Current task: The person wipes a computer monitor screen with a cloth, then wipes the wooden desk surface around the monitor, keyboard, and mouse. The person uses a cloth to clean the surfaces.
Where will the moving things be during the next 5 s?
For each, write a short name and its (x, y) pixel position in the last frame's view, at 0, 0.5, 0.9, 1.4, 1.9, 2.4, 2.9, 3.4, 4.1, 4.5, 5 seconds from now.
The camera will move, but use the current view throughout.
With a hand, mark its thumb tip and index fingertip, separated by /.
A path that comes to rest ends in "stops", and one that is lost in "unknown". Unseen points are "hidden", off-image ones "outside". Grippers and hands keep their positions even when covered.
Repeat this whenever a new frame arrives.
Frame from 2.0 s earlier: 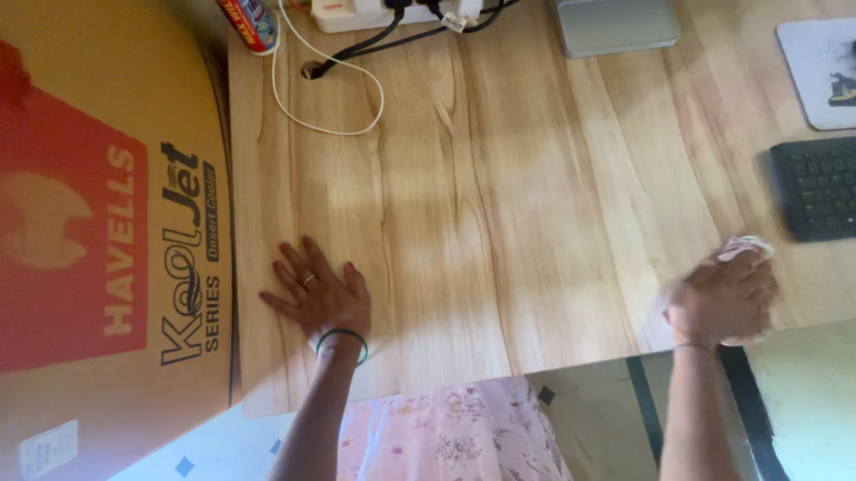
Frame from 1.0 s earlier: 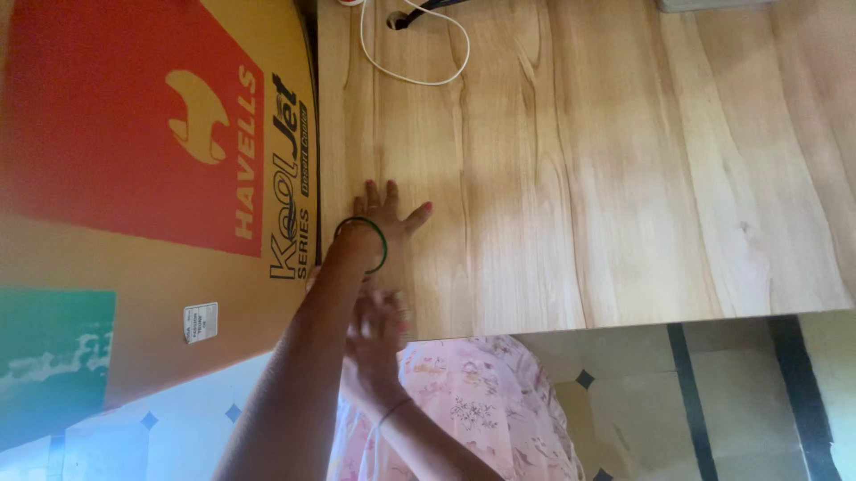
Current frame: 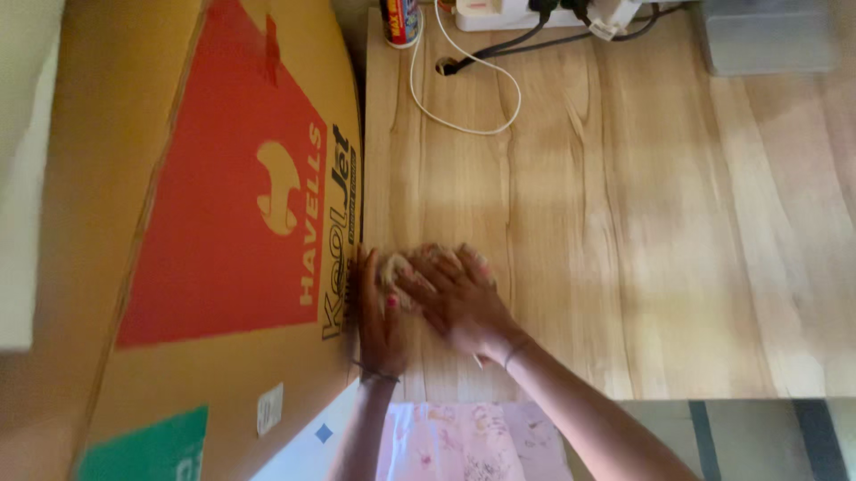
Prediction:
white and pink cleaning cloth: (417, 271) (388, 200) (439, 251) (455, 270) (574, 70) (521, 330) (547, 71) (621, 160) (665, 208) (593, 116) (736, 134)
left hand: (396, 286)/(378, 246) (385, 280)/(358, 244) (425, 276)/(397, 232) (441, 257)/(400, 220) (467, 218)/(425, 177) (465, 215)/(430, 178) (471, 218)/(434, 176) (473, 203)/(428, 173) (501, 206)/(478, 165) (504, 210)/(480, 171) (499, 210)/(473, 174)
right hand: (421, 309)/(404, 275) (382, 233)/(374, 193) (449, 282)/(413, 265) (454, 288)/(423, 261) (540, 84)/(560, 53) (519, 323)/(498, 304) (537, 108)/(533, 74) (612, 171)/(596, 150) (663, 234)/(646, 207) (585, 152)/(580, 115) (723, 168)/(722, 137)

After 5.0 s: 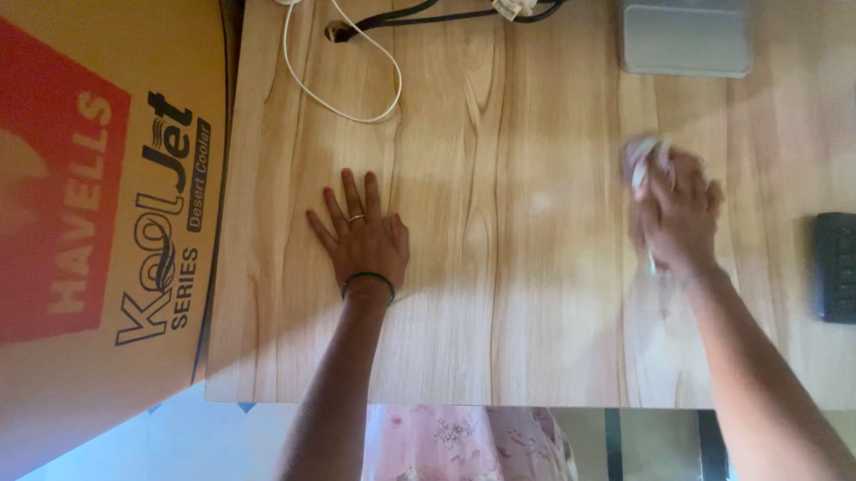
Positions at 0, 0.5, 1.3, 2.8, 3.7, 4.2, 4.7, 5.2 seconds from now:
white and pink cleaning cloth: (651, 167) (535, 323) (526, 317) (551, 316) (678, 278) (639, 194) (754, 128) (732, 138)
left hand: (393, 221)/(367, 178) (402, 218)/(370, 177) (402, 215)/(371, 174) (493, 231)/(464, 184) (496, 225)/(470, 177) (494, 226)/(467, 177) stops
right hand: (633, 201)/(639, 167) (534, 350)/(522, 325) (523, 340)/(512, 313) (549, 336)/(535, 306) (660, 303)/(667, 267) (631, 230)/(637, 194) (738, 152)/(763, 119) (671, 191)/(695, 143)

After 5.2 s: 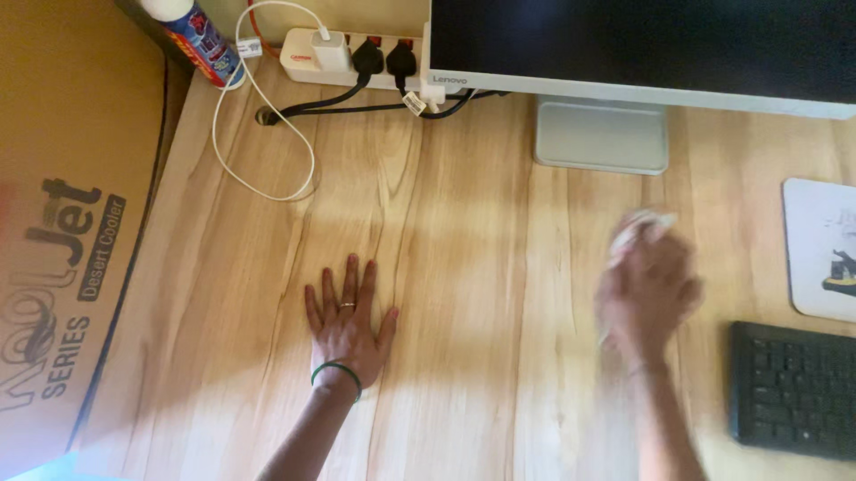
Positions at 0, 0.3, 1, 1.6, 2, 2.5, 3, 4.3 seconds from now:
white and pink cleaning cloth: (639, 240) (479, 284) (421, 253) (473, 157) (641, 144) (549, 130) (567, 124) (653, 133)
left hand: (394, 311)/(367, 261) (391, 316)/(364, 268) (387, 305)/(364, 259) (386, 301)/(366, 256) (388, 301)/(369, 255) (421, 271)/(408, 224) (464, 240)/(440, 194) (464, 240)/(441, 190)
right hand: (585, 288)/(606, 243) (475, 311)/(476, 276) (423, 294)/(411, 258) (487, 184)/(475, 153) (611, 147)/(626, 117) (553, 152)/(559, 114) (573, 138)/(572, 119) (623, 134)/(637, 112)

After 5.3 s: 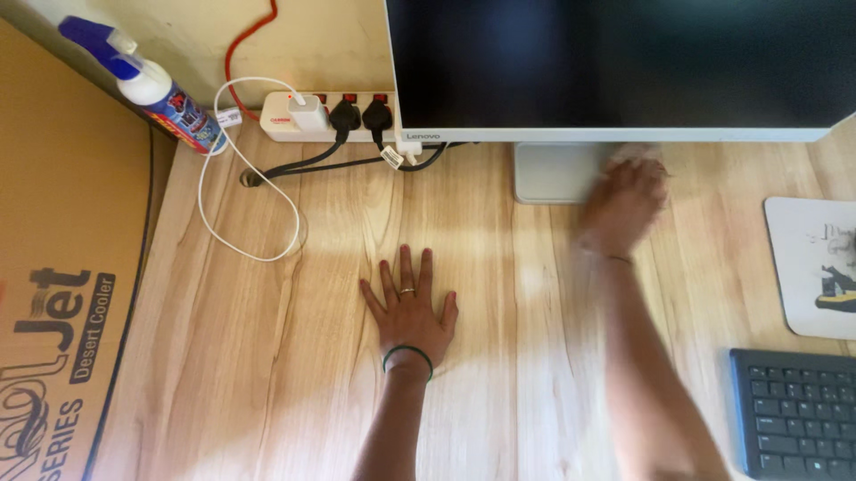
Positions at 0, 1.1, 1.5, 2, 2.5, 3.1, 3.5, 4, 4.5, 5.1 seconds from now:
white and pink cleaning cloth: (635, 167) (650, 172) (530, 209) (542, 153) (650, 200) (615, 217) (658, 229) (646, 229) (661, 233) (612, 215)
right hand: (589, 175)/(593, 167) (639, 141)/(654, 130) (538, 236)/(539, 207) (495, 146)/(503, 141) (632, 215)/(637, 197) (589, 242)/(581, 216) (606, 248)/(621, 231) (605, 241)/(617, 229) (619, 252)/(631, 225) (574, 241)/(576, 228)

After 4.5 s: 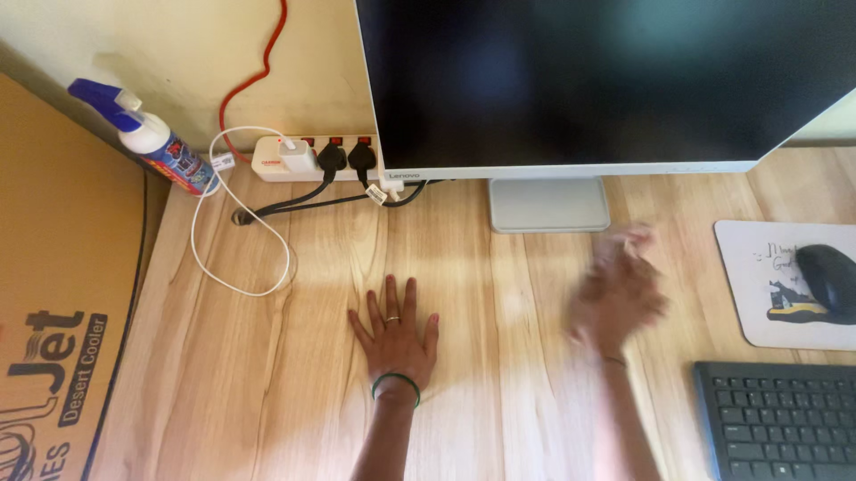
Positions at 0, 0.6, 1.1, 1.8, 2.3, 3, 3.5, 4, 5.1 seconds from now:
white and pink cleaning cloth: (623, 254) (580, 239) (647, 201) (696, 248) (635, 270) (502, 265) (502, 279) (523, 282) (436, 335)
left hand: (433, 319)/(408, 281) (433, 317)/(408, 281) (432, 318)/(408, 281) (424, 311)/(403, 275) (423, 309)/(402, 274) (422, 309)/(398, 276) (394, 308)/(375, 277) (277, 362)/(260, 320) (262, 353)/(240, 314)
right hand: (587, 273)/(597, 247) (548, 264)/(548, 252) (632, 212)/(638, 195) (632, 270)/(641, 248) (592, 300)/(601, 280) (505, 301)/(510, 282) (484, 310)/(509, 286) (489, 291)/(509, 274) (417, 370)/(425, 346)

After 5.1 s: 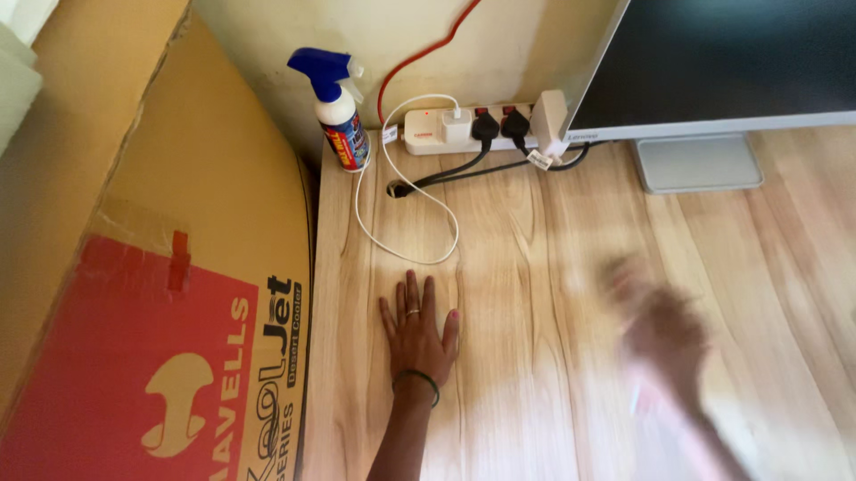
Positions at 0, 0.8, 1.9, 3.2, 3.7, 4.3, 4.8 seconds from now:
white and pink cleaning cloth: (631, 287) (590, 278) (531, 365) (705, 372) (616, 416) (639, 407) (766, 233)
left hand: (454, 314)/(425, 279) (447, 316)/(425, 281) (409, 355)/(375, 315) (542, 338)/(488, 314) stops
right hand: (614, 322)/(618, 299) (549, 315)/(559, 290) (551, 403)/(553, 379) (704, 423)/(697, 381) (625, 435)/(612, 412) (640, 441)/(637, 402) (713, 256)/(739, 223)

